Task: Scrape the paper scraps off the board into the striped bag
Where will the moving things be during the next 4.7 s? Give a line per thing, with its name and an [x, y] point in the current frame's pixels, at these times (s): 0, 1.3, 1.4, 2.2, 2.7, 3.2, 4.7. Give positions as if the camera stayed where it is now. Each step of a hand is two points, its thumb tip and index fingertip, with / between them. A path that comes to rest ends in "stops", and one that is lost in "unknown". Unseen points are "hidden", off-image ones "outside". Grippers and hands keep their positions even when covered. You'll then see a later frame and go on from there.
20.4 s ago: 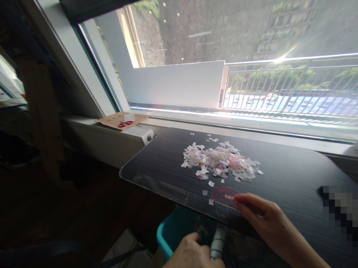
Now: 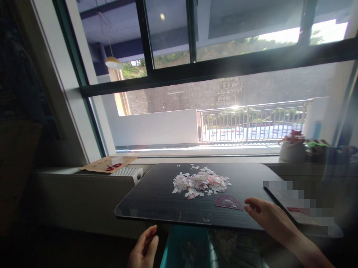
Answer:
pink plastic protractor: [228, 203] [223, 191] [223, 192] [225, 192] [227, 198] [227, 200] [225, 193]
left hand: [155, 237]/[155, 231] [158, 193]/[155, 194] stops
right hand: [246, 207]/[244, 205] [229, 190]/[226, 187] [229, 191]/[226, 188] [231, 192]/[227, 188] [233, 195]/[227, 192] [234, 195]/[227, 192] [231, 192]/[226, 186]

